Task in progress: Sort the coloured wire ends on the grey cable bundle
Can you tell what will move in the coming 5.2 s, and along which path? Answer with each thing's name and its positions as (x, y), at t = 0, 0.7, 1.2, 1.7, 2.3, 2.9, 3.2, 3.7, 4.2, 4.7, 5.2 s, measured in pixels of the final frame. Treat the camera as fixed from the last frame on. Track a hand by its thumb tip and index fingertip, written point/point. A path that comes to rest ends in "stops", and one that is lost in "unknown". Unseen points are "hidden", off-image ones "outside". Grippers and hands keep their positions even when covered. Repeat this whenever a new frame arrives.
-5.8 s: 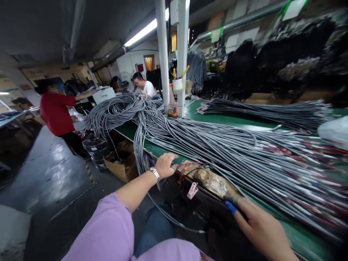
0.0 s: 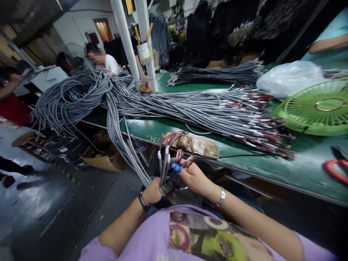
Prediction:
left hand: (173, 184)/(177, 190) (175, 187)/(179, 191) (153, 192)/(155, 193) (174, 200)/(172, 197) (191, 200)/(189, 190) (169, 178)/(172, 190) (166, 175)/(168, 180) (182, 180)/(176, 194) (181, 178)/(176, 184) (176, 174)/(174, 181) (176, 175)/(174, 185)
right hand: (172, 166)/(165, 167) (171, 177)/(169, 180) (198, 165)/(197, 175) (178, 183)/(180, 183) (176, 189)/(173, 182) (175, 177)/(172, 180) (178, 177)/(176, 180) (178, 175)/(181, 177) (176, 174)/(181, 178) stops

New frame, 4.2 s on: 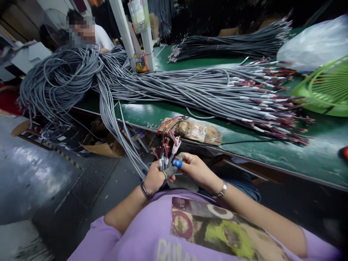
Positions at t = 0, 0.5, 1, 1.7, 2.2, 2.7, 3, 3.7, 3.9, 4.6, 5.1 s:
grey cable bundle with coloured wire ends: (128, 147) (128, 147) (128, 146) (128, 143) (130, 143) (129, 139) stops
left hand: (179, 166)/(174, 171) (173, 162)/(171, 169) (174, 163)/(171, 173) (171, 162)/(169, 171) (173, 164)/(172, 173) (172, 162)/(167, 165) (173, 158)/(170, 160) (174, 160)/(170, 162) (175, 163)/(170, 167) (174, 156)/(173, 164) (173, 159)/(172, 166)
right hand: (173, 163)/(178, 165) (172, 162)/(175, 164) (172, 160)/(176, 165) (174, 159)/(177, 164) (172, 160)/(176, 164) (181, 142)/(177, 151) (182, 139)/(176, 149) (183, 135)/(174, 146) (183, 136)/(174, 147) (180, 135)/(173, 144) (184, 134)/(174, 144)

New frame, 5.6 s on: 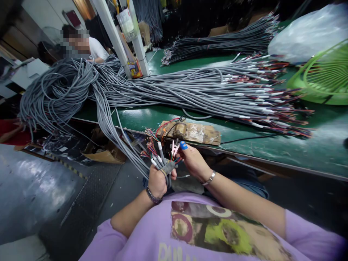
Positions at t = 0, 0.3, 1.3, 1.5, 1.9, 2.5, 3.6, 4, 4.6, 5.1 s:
right hand: (180, 142)/(176, 152) (180, 140)/(172, 151) (181, 139)/(173, 148) (178, 141)/(173, 148) (179, 138)/(174, 148) (177, 162)/(175, 165) (172, 162)/(176, 166) (175, 161)/(178, 163) (173, 162)/(176, 160) (176, 146)/(174, 153)

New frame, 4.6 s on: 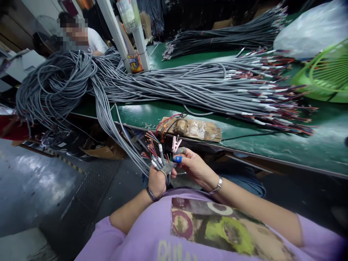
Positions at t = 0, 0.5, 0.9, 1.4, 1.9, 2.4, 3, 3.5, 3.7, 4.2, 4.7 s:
left hand: (173, 161)/(174, 169) (169, 158)/(169, 164) (175, 156)/(174, 162) (174, 159)/(173, 164) (173, 157)/(173, 162) (174, 156)/(174, 163) (180, 169)/(178, 178) (170, 161)/(170, 167) (171, 160)/(170, 166) (173, 161)/(171, 167) (173, 162)/(172, 170)
right hand: (174, 158)/(177, 156) (177, 142)/(175, 149) (180, 135)/(172, 145) (183, 134)/(173, 144) (178, 139)/(175, 145) (177, 138)/(174, 142) (176, 165)/(178, 167) (176, 164)/(181, 167) (175, 163)/(180, 167) (172, 159)/(177, 163) (170, 158)/(175, 164)

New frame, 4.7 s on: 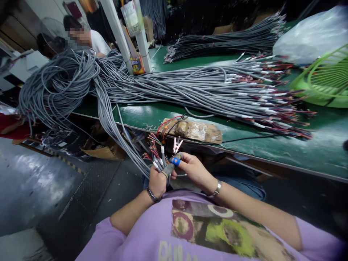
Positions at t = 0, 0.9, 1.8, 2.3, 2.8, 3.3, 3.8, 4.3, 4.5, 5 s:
left hand: (174, 163)/(173, 171) (174, 157)/(173, 162) (174, 161)/(172, 165) (173, 156)/(172, 163) (171, 160)/(171, 166) (172, 155)/(172, 162) (171, 162)/(172, 169) (179, 166)/(177, 174) (174, 162)/(174, 168) (172, 163)/(172, 169)
right hand: (172, 158)/(176, 165) (181, 140)/(176, 152) (182, 137)/(174, 147) (180, 137)/(174, 143) (181, 137)/(173, 145) (179, 138)/(175, 143) (177, 149)/(174, 157) (177, 157)/(180, 161) (177, 161)/(180, 163) (172, 162)/(176, 165)

